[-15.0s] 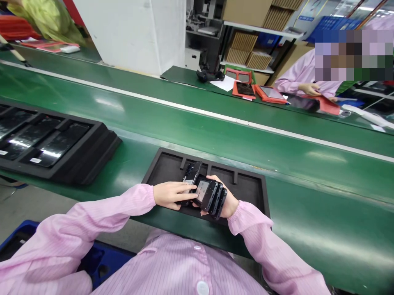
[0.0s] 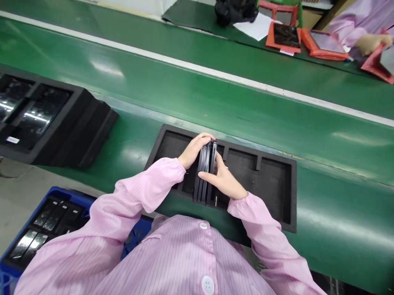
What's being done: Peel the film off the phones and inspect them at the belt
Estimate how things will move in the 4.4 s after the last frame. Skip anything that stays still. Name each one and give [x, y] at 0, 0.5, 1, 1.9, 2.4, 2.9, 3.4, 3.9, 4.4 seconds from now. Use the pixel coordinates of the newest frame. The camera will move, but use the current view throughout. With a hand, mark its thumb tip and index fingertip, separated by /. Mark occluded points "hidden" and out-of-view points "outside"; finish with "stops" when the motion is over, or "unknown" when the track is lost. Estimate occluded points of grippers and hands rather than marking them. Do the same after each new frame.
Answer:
left hand: [212, 139]/[216, 139] [215, 140]/[219, 139] [218, 140]/[224, 139] [217, 136]/[222, 139] [218, 136]/[221, 142] [216, 136]/[220, 140] [212, 131]/[216, 142] [213, 138]/[216, 142] [219, 147]/[216, 143]
right hand: [199, 172]/[208, 149] [208, 152]/[214, 139] [220, 147]/[216, 141] [229, 142]/[217, 140] [230, 144]/[217, 139] [226, 145]/[216, 139] [214, 151]/[216, 140] [224, 144]/[218, 144] [223, 145]/[216, 143]

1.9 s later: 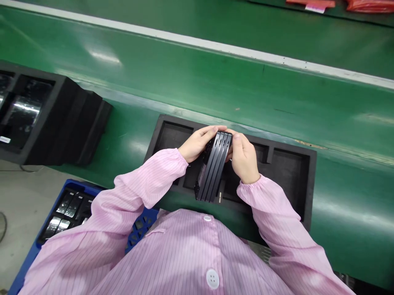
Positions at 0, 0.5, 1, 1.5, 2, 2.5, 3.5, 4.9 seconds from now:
stack of black phones: [213, 166] [213, 166] [213, 166] [212, 165] [214, 167] [214, 167] [212, 166] [225, 190]
left hand: [221, 126]/[226, 130] [222, 126]/[226, 132] [219, 125]/[224, 131] [214, 120]/[220, 132] [216, 128]/[220, 133] [223, 139]/[220, 134] [221, 136]/[221, 135] [222, 240]/[224, 161]
right hand: [235, 133]/[222, 130] [236, 135]/[221, 129] [231, 136]/[220, 129] [218, 144]/[220, 131] [229, 136]/[222, 135] [227, 137]/[220, 134] [225, 139]/[219, 131] [207, 218]/[226, 162]

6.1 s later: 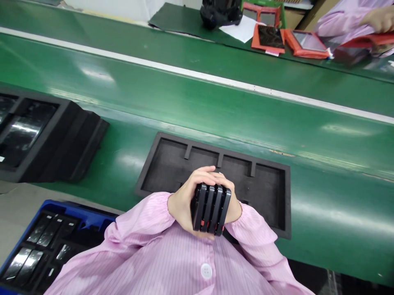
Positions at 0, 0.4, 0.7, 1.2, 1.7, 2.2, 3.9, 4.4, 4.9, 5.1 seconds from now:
stack of black phones: [211, 209] [204, 221] [205, 186] [202, 191] [204, 190] stops
left hand: [215, 252]/[216, 184] [202, 224]/[210, 194] [198, 203]/[208, 198] [195, 188]/[197, 165] [200, 188]/[206, 158] [203, 190]/[208, 160] [202, 196]/[207, 159] [204, 199]/[210, 161] stops
right hand: [199, 219]/[213, 180] [201, 219]/[210, 194] [204, 199]/[201, 193] [205, 225]/[214, 186] [212, 190]/[215, 166] [213, 192]/[217, 166] unknown

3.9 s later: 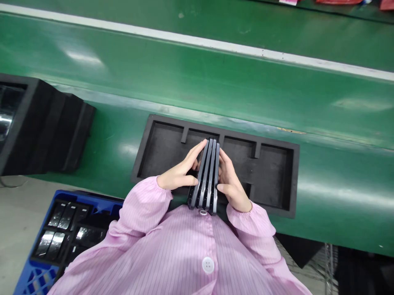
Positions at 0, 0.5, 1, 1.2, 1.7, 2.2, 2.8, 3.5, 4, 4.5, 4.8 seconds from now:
stack of black phones: [206, 176] [206, 176] [205, 175] [205, 175] [205, 175] [204, 176] [206, 176] [213, 166] [209, 190] [200, 186] [203, 200]
left hand: [202, 181]/[206, 141] [203, 183]/[209, 143] [207, 181]/[207, 141] [204, 183]/[207, 141] [203, 190]/[207, 141] [199, 195]/[203, 144] [202, 193]/[206, 146] [212, 189]/[200, 127] [206, 230]/[208, 161] [210, 221]/[205, 158] [211, 224]/[208, 196]

